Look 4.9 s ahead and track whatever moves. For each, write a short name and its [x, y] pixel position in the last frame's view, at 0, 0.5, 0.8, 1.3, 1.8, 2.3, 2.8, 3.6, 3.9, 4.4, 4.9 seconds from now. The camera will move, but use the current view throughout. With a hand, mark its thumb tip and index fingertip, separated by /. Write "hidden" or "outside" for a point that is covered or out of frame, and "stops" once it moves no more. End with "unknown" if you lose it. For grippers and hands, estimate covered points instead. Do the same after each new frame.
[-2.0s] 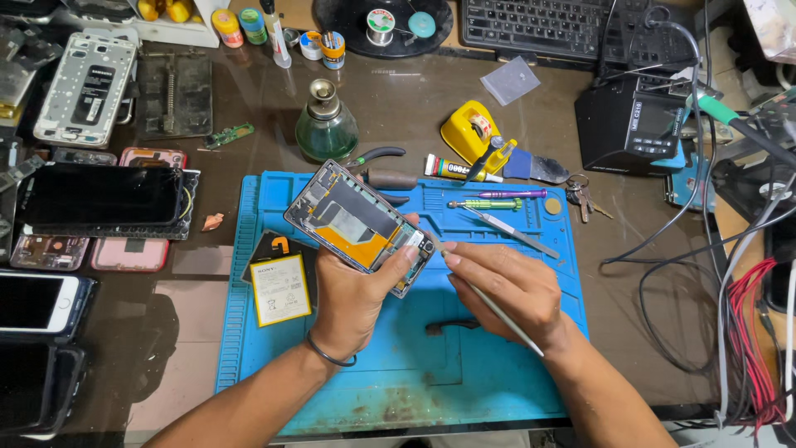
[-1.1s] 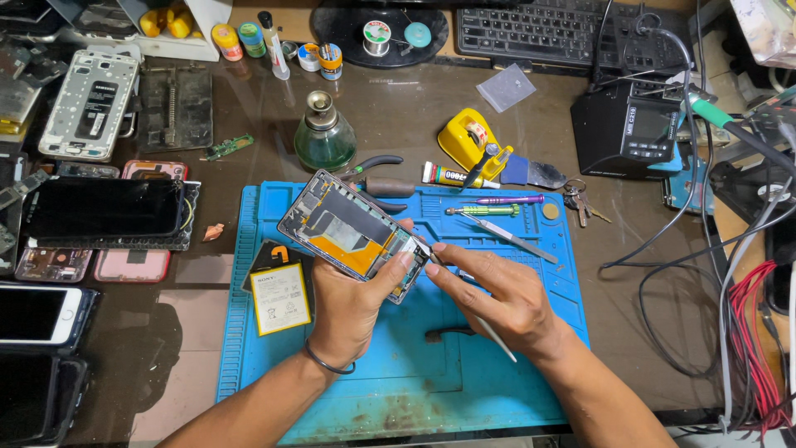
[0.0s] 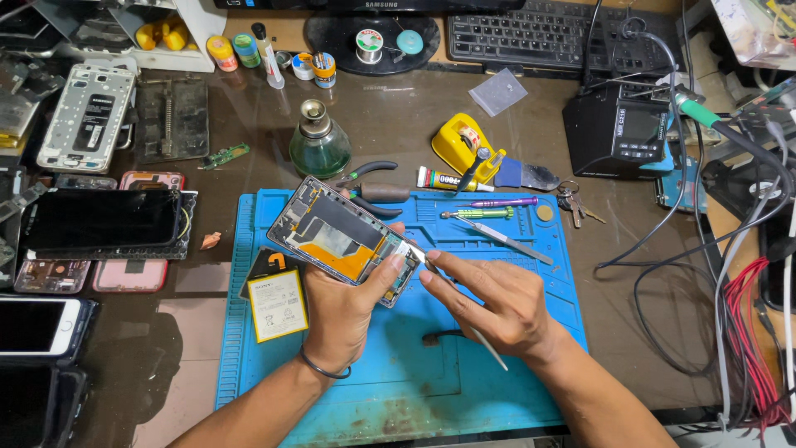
silver craft knife: [463, 315] [467, 318] [483, 316] [483, 314] [481, 315] [471, 320] [467, 322] [466, 328] [467, 328] [470, 329] [482, 287]
left hand: [413, 260]/[373, 211] [409, 263]/[371, 214] [413, 263]/[377, 214] [415, 264]/[382, 218] [412, 266]/[377, 220] [410, 267]/[378, 224] [408, 267]/[375, 225] [409, 267]/[377, 225] [409, 268]/[381, 227] [410, 267]/[378, 223] [423, 269]/[401, 227]
right hand: [449, 277]/[421, 278] [451, 283]/[422, 280] [446, 285]/[428, 280] [441, 285]/[424, 279] [441, 287]/[425, 281] [443, 285]/[422, 282] [444, 285]/[419, 281] [444, 289]/[422, 287] [446, 290]/[424, 288] [448, 292]/[424, 289] [450, 266]/[434, 249]

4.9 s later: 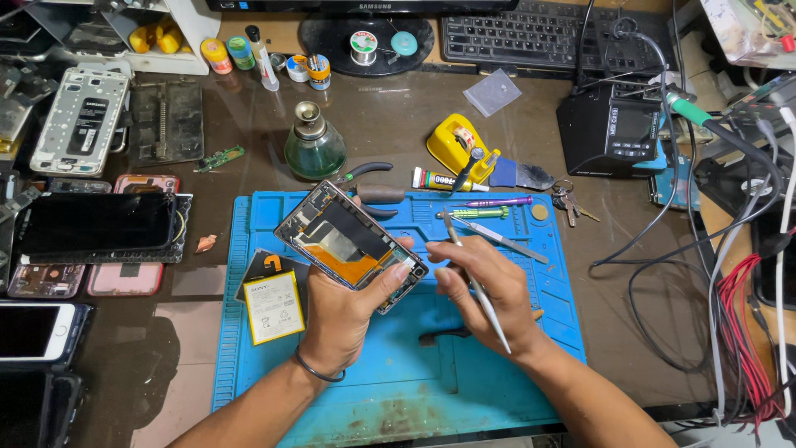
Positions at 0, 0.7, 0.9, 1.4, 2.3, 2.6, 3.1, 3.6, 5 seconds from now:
opened smartphone with orange flex cable: [350, 245] [351, 245] [351, 244] [351, 245] [356, 246] [351, 242] [319, 212] [349, 225] [336, 264]
silver craft knife: [476, 286] [464, 292] [464, 292] [465, 291] [471, 293] [471, 295] [612, 245] [479, 267] [460, 276]
left hand: [418, 269]/[395, 227] [413, 275]/[392, 233] [419, 276]/[398, 228] [409, 272]/[386, 218] [376, 256]/[373, 208] [362, 256]/[366, 197] [249, 229]/[340, 174] [261, 216]/[350, 176] [274, 199]/[359, 181]
right hand: [445, 266]/[429, 248] [424, 274]/[414, 256] [426, 274]/[414, 259] [426, 276]/[416, 264] [431, 276]/[424, 261] [432, 280]/[420, 262] [640, 350]/[589, 183] [504, 267]/[495, 273] [459, 223]/[460, 229]

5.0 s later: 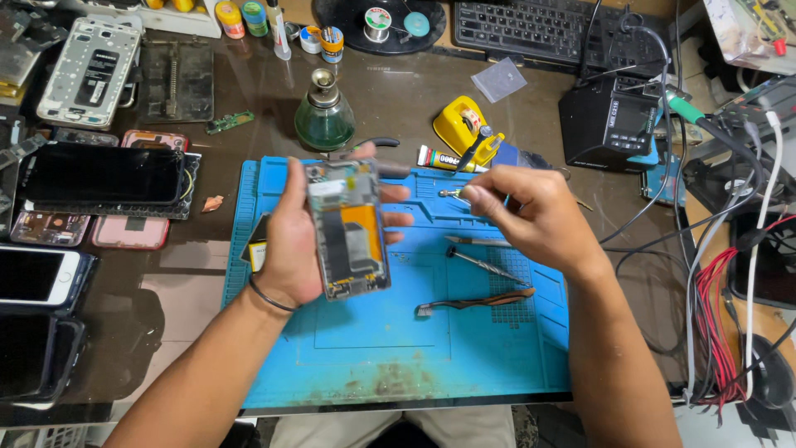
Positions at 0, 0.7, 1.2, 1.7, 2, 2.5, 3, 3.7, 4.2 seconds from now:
opened smartphone with orange flex cable: [347, 228] [326, 212] [343, 221] [349, 227] [345, 223] [337, 211] [353, 225] [375, 254] [375, 247]
silver precision screwdriver with black cap: [486, 266] [486, 266] [486, 266] [476, 256] [482, 231] [449, 194] [464, 190] [477, 192] [476, 198]
left hand: [292, 158]/[374, 149] [259, 157]/[345, 145] [285, 163]/[369, 159] [294, 167]/[378, 165] [287, 167]/[370, 160] [270, 165]/[340, 138] [285, 172]/[380, 177] [360, 187]/[382, 188] [351, 189]/[353, 154]
right hand: [469, 195]/[468, 202] [513, 258]/[514, 256] [481, 307]/[485, 301] [471, 275]/[489, 262] [473, 243]/[480, 245] [438, 210]/[462, 191] [456, 203]/[487, 187] [483, 197]/[517, 172] [480, 202]/[507, 187]

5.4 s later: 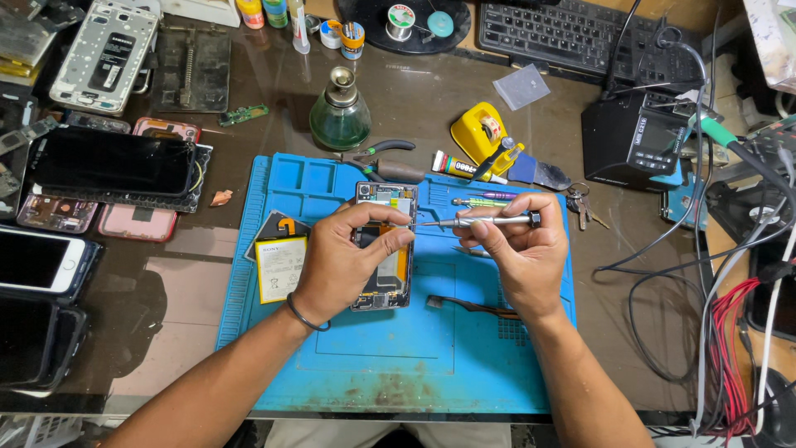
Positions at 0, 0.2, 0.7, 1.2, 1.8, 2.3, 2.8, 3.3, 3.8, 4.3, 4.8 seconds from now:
silver precision screwdriver with black cap: [485, 221] [485, 222] [484, 231] [482, 241] [471, 241] [471, 241] [469, 244] [446, 264] [439, 265] [427, 265] [432, 267]
left hand: [410, 232]/[408, 217] [409, 230]/[408, 218] [408, 233]/[408, 221] [413, 240]/[409, 195] [393, 230]/[385, 165] [395, 232]/[389, 169] [394, 229]/[392, 166] [399, 240]/[398, 175] [400, 243]/[401, 176] [397, 242]/[399, 178] [400, 239]/[380, 155]
right hand: [479, 224]/[511, 211] [478, 225]/[512, 212] [471, 239]/[510, 224] [468, 250]/[507, 243] [456, 247]/[489, 250] [456, 248]/[485, 249] [454, 251]/[483, 251] [436, 271]/[470, 275] [425, 272]/[453, 276] [407, 289]/[440, 260] [423, 275]/[443, 267]

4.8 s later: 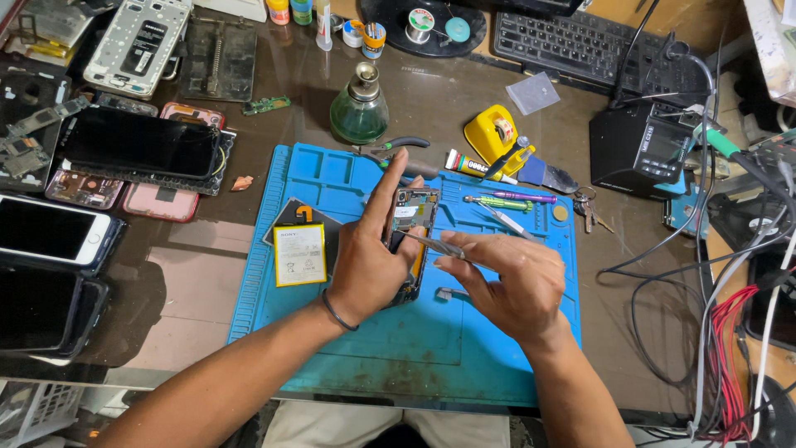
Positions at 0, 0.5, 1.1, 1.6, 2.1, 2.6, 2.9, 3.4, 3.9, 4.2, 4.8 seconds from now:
opened smartphone with orange flex cable: [405, 246] [407, 244] [409, 246] [407, 246] [406, 246] [402, 238] [382, 210] [370, 206] [363, 200] [363, 198] [394, 215]
silver precision screwdriver with black cap: [451, 251] [449, 250] [446, 253] [448, 254] [446, 256] [516, 246] [502, 215] [494, 215] [492, 215] [487, 216] [510, 220]
left hand: [419, 227]/[405, 144] [415, 228]/[397, 147] [424, 231]/[408, 159] [418, 230]/[412, 163] [417, 228]/[410, 160] [407, 219]/[393, 153] [384, 186]/[351, 128] [371, 178]/[337, 141] [362, 170]/[327, 134] [362, 171]/[323, 128] [400, 203]/[368, 131]
right hand: [441, 260]/[462, 251] [437, 255]/[451, 250] [440, 258]/[456, 266] [437, 258]/[459, 259] [439, 259]/[457, 261] [486, 248]/[523, 240] [485, 216]/[499, 192] [477, 218]/[488, 190] [477, 217]/[488, 190] [468, 220]/[480, 190] [497, 225]/[532, 208]

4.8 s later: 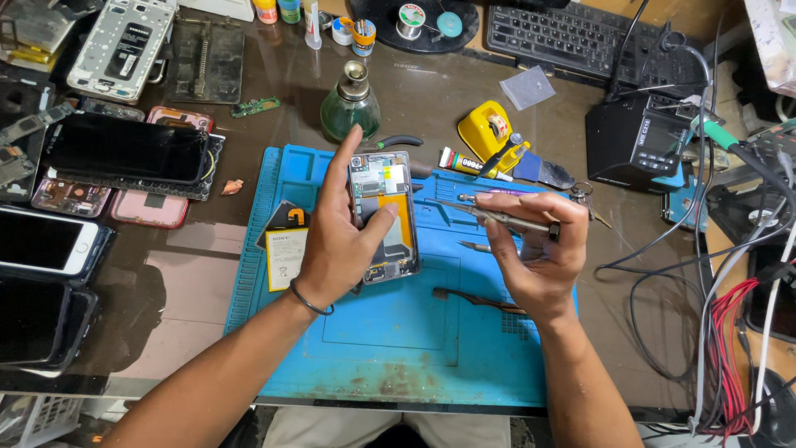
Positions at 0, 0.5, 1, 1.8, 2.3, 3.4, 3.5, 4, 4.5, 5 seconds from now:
opened smartphone with orange flex cable: [384, 217] [390, 231] [389, 232] [387, 232] [399, 236] [399, 240] [398, 240] [374, 210] [359, 186] [355, 177]
silver precision screwdriver with black cap: [502, 219] [485, 222] [484, 223] [473, 229] [475, 243] [475, 238] [471, 237] [509, 208] [502, 207] [491, 209]
left hand: [390, 204]/[355, 131] [392, 199]/[374, 140] [390, 199]/[374, 143] [391, 203]/[382, 143] [409, 212]/[379, 134] [407, 217]/[402, 171] [413, 218]/[405, 165] [382, 192]/[363, 161] [372, 186]/[336, 132] [377, 194]/[331, 124]
right hand: [490, 224]/[525, 207] [477, 225]/[507, 218] [474, 226]/[503, 221] [463, 230]/[487, 231] [459, 251]/[483, 242] [478, 245]/[487, 243] [470, 247]/[479, 242] [498, 207]/[515, 188] [490, 211]/[512, 185] [475, 215]/[492, 189]

